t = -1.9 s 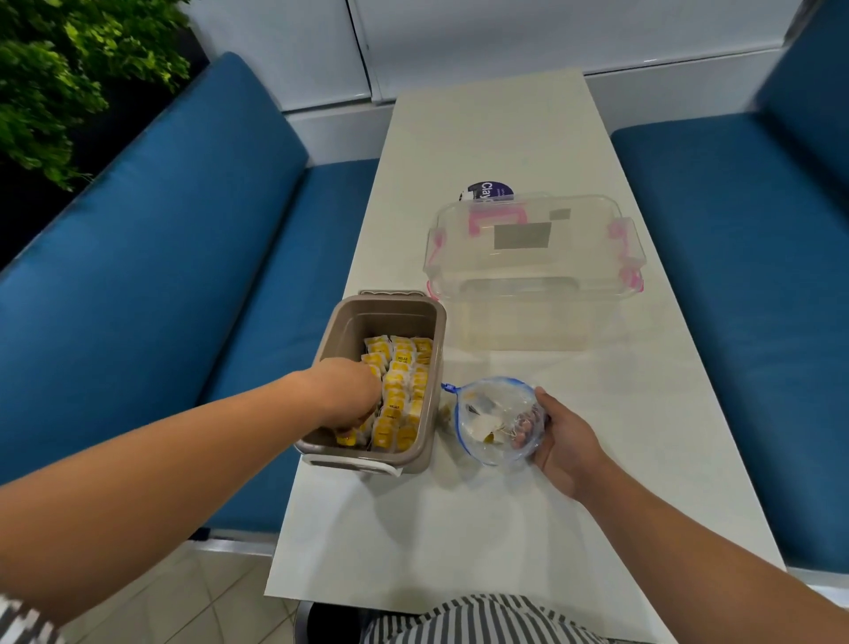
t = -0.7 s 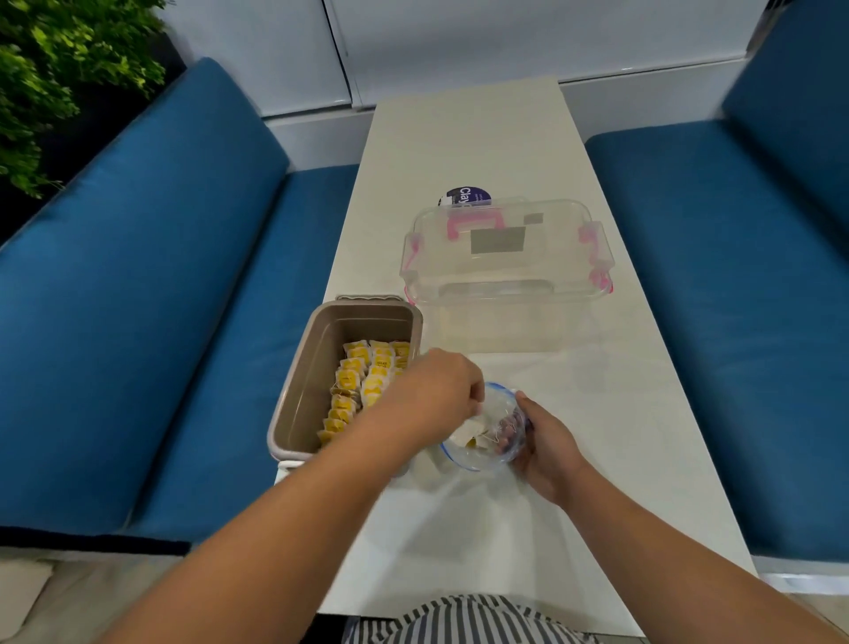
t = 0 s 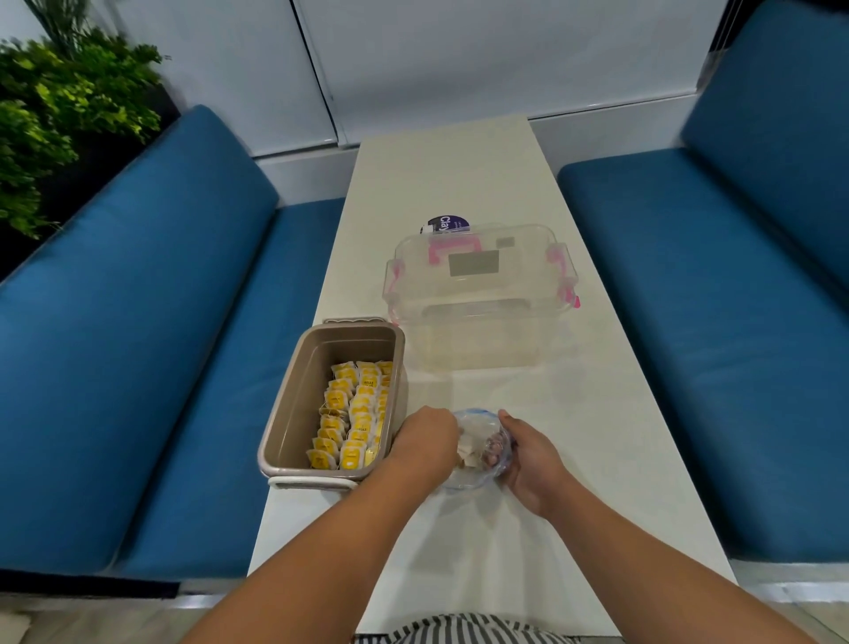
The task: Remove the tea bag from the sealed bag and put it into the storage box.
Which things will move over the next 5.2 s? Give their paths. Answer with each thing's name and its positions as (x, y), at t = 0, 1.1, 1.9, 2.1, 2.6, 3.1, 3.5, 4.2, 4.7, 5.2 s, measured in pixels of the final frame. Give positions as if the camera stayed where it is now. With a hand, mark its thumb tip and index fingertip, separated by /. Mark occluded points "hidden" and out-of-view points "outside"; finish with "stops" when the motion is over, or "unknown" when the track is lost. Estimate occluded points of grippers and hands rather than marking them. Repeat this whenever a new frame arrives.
tea bag with yellow tag: hidden hidden hidden hidden hidden hidden hidden hidden (472, 428) (447, 385)
left hand: (450, 447)/(447, 439) (403, 361)/(409, 360) (312, 439)/(315, 449) (326, 419)/(330, 430) (325, 433)/(332, 434) (351, 403)/(343, 404) (466, 422)/(473, 422) (463, 442)/(461, 447) (463, 418)/(467, 399) (437, 375)/(441, 375)

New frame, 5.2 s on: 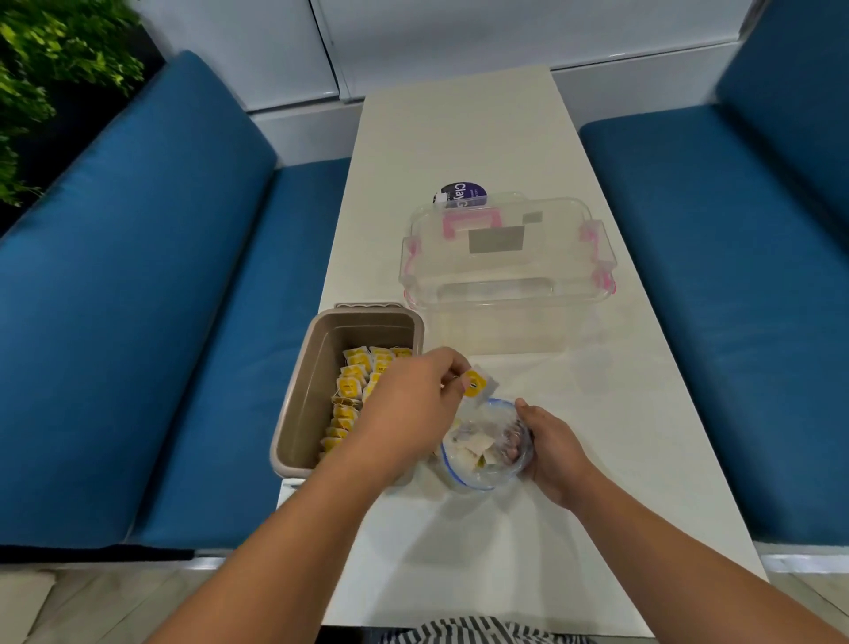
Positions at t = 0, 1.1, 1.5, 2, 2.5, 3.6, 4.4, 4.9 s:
clear zip bag with blue seal: (484, 445) (482, 437) (482, 438) (488, 442) (536, 455) (483, 430) stops
tea bag with yellow tag: hidden hidden hidden hidden hidden (474, 359) (359, 463) (361, 464)
left hand: (465, 374)/(469, 373) (346, 429)/(340, 433) (344, 444)/(335, 438) (454, 379)/(447, 384) (522, 456)/(511, 443) (459, 352)/(465, 348) (356, 452)/(365, 458) (367, 452)/(376, 444)
right hand: (516, 401)/(500, 418) (518, 405)/(497, 413) (517, 405)/(503, 415) (531, 413)/(503, 425) (555, 421)/(527, 434) (517, 394)/(498, 407) (516, 395)/(504, 411) (515, 396)/(499, 404)

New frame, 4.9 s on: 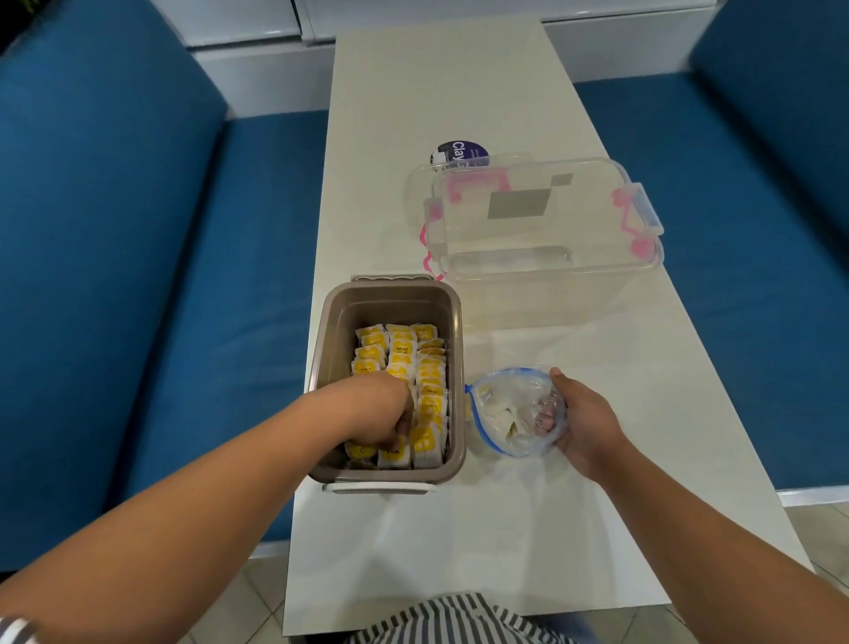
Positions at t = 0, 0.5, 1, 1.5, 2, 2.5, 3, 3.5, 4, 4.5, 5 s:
clear zip bag with blue seal: (516, 412) (516, 414) (547, 423) (552, 430) (549, 429) (535, 433) (528, 427) stops
tea bag with loose string: hidden hidden hidden hidden hidden (577, 395) (450, 352) (412, 436) (405, 368) (395, 381) (432, 460)
left hand: (400, 442)/(406, 432) (438, 353)/(441, 350) (536, 414)/(543, 406) (540, 450)/(548, 421) (543, 437)/(546, 430) (552, 378)/(557, 378) (434, 338)/(436, 340) (416, 419)/(412, 422) (403, 352)/(400, 357) (379, 351)/(394, 347) (424, 428)/(436, 429)
right hand: (550, 372)/(530, 381) (552, 376)/(532, 388) (556, 378)/(554, 405) (560, 384)/(557, 409) (557, 383)/(549, 409) (560, 381)/(539, 399) (561, 379)/(538, 393) (562, 378)/(550, 398) (562, 377)/(545, 393) stops

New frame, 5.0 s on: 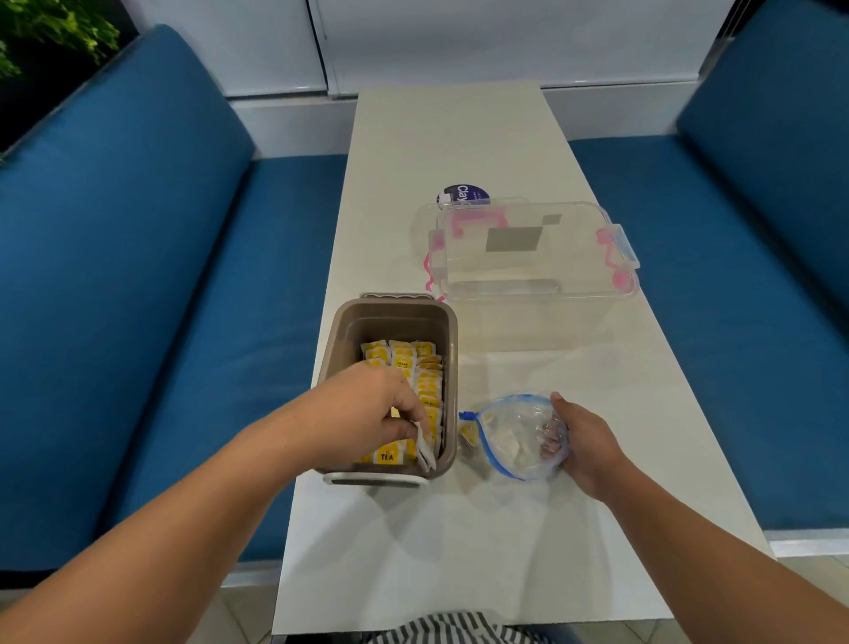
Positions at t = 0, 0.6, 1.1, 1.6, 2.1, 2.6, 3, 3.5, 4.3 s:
clear zip bag with blue seal: (520, 437) (519, 436) (519, 437) (512, 435) (559, 448) (557, 447) (560, 448) (553, 445) (516, 423)
tea bag with loose string: hidden hidden hidden hidden hidden hidden hidden (557, 435) (421, 331)
left hand: (418, 425)/(430, 427) (413, 441)/(415, 447) (412, 429)/(425, 423) (429, 388)/(434, 384) (551, 428)/(556, 426) (540, 434)/(536, 421) (552, 442)/(538, 437) (555, 427)/(555, 431) (413, 315)/(425, 321)
right hand: (551, 396)/(534, 409) (551, 393)/(546, 414) (553, 396)/(537, 411) (539, 398)/(538, 423) (568, 424)/(563, 433) (576, 428)/(571, 434) (575, 427)/(563, 432) (570, 432)/(557, 435) (543, 418)/(536, 420)

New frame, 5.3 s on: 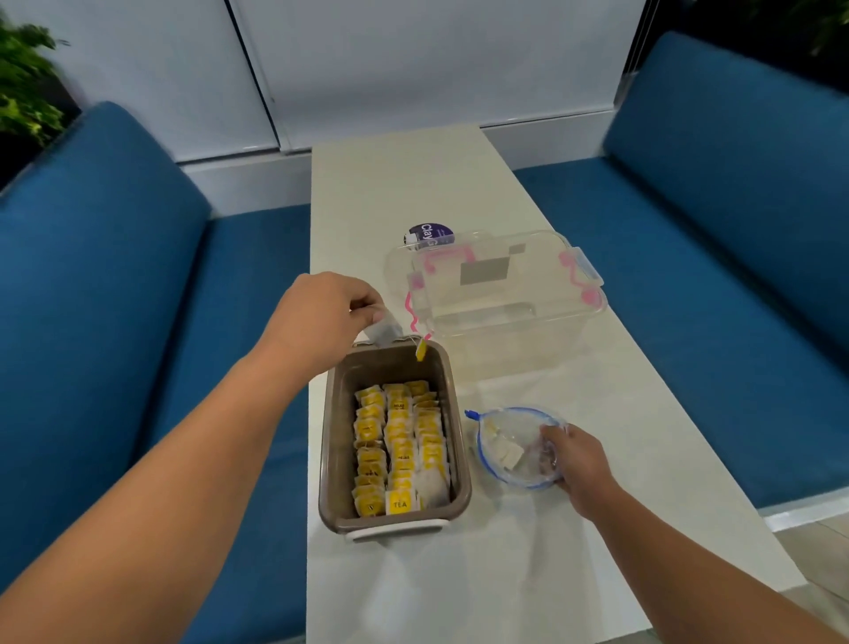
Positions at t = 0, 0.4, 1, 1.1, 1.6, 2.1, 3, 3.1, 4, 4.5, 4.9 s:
clear zip bag with blue seal: (519, 446) (518, 446) (519, 446) (518, 447) (518, 449) (520, 448) (561, 450) (560, 447) (551, 450) (544, 450) (520, 446)
tea bag with loose string: (382, 329) (378, 358) (401, 392) (403, 393) (402, 407) stops
tea bag with yellow tag: hidden hidden hidden hidden hidden hidden hidden hidden hidden (544, 419) (469, 366)
left hand: (375, 303)/(381, 305) (376, 336)/(379, 337) (396, 382)/(401, 386) (397, 386)/(400, 390) (402, 400)/(401, 400) (471, 348)/(479, 344) (544, 445)/(535, 439) (537, 437)/(535, 440) (521, 451)/(512, 437) (550, 422)/(542, 409) (468, 362)/(460, 357)
right hand: (545, 434)/(542, 443) (545, 435)/(541, 443) (546, 434)/(541, 443) (545, 434)/(541, 443) (544, 435)/(542, 445) (539, 436)/(534, 443) (570, 442)/(565, 438) (570, 439)/(562, 436) (563, 439)/(555, 438) (559, 435)/(548, 433) (532, 423)/(527, 432)

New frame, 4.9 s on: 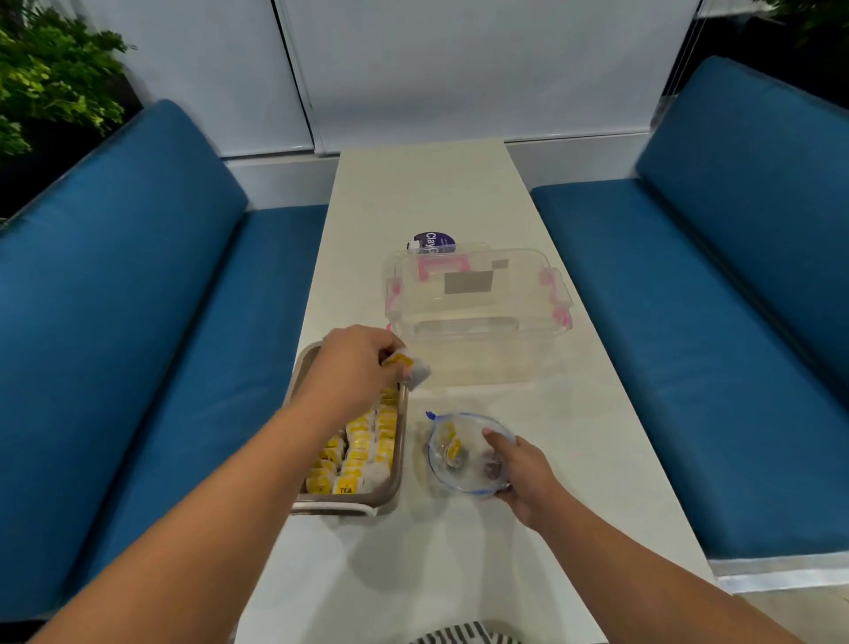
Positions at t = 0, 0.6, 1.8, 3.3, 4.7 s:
clear zip bag with blue seal: (471, 453) (471, 454) (469, 460) (513, 457) (471, 450)
tea bag with yellow tag: (409, 368) (370, 472) stops
tea bag with yellow tag: hidden hidden hidden (503, 456) (390, 360)
left hand: (411, 364)/(405, 359) (371, 467)/(374, 458) (402, 390)/(383, 397) (493, 449)/(491, 453) (382, 361)/(376, 367)
right hand: (483, 433)/(481, 441) (489, 427)/(486, 447) (485, 434)/(490, 456) (513, 427)/(509, 440) (488, 422)/(483, 437)

